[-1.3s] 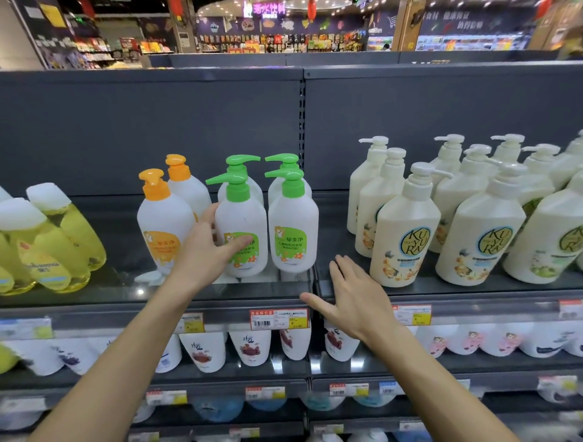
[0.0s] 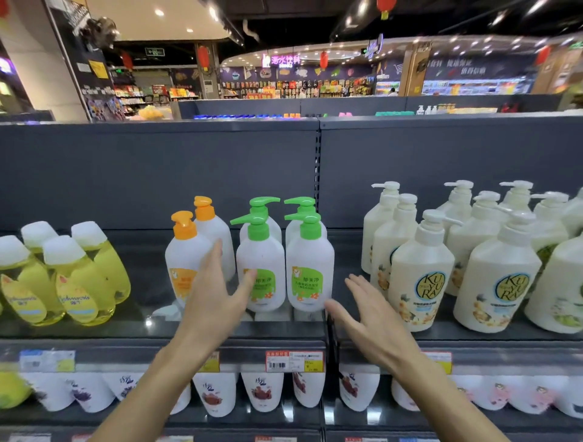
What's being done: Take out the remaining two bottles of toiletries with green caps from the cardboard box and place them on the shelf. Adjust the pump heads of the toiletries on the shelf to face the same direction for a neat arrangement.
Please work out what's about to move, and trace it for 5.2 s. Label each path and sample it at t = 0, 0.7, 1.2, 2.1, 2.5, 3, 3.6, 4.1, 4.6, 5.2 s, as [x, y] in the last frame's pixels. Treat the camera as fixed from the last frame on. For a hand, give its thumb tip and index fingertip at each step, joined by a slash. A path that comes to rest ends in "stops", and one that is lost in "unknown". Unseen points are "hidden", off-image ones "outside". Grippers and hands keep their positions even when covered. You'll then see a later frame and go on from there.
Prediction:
left hand: [258, 269]/[230, 239] [268, 224]/[269, 210] [260, 218]/[267, 214] [274, 230]/[276, 214] [227, 150]/[227, 127] [191, 274]/[156, 236] [201, 280]/[184, 240] [204, 285]/[188, 243] [205, 285]/[193, 234] [205, 282]/[193, 236]
right hand: [327, 300]/[343, 272] [302, 214]/[301, 210] [314, 228]/[308, 218] [314, 231]/[308, 217] [305, 153]/[299, 139] [196, 217]/[213, 205] [202, 232]/[210, 217] [202, 233]/[215, 221] [200, 235]/[212, 225] [200, 236]/[211, 225]

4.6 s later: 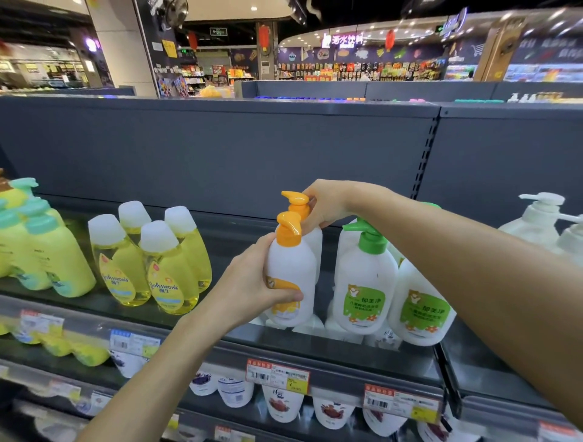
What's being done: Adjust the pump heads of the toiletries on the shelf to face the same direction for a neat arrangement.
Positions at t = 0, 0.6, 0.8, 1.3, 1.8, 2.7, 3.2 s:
left hand: [304, 297]/[290, 235] [302, 293]/[291, 237] [302, 293]/[290, 235] [305, 292]/[294, 238] [309, 292]/[296, 235] [308, 287]/[297, 225] [315, 289]/[285, 226]
right hand: [293, 235]/[303, 223] [294, 236]/[303, 224] [295, 236]/[303, 223] [300, 236]/[308, 222] [302, 235]/[310, 220] [304, 232]/[317, 218] [301, 228]/[308, 199]

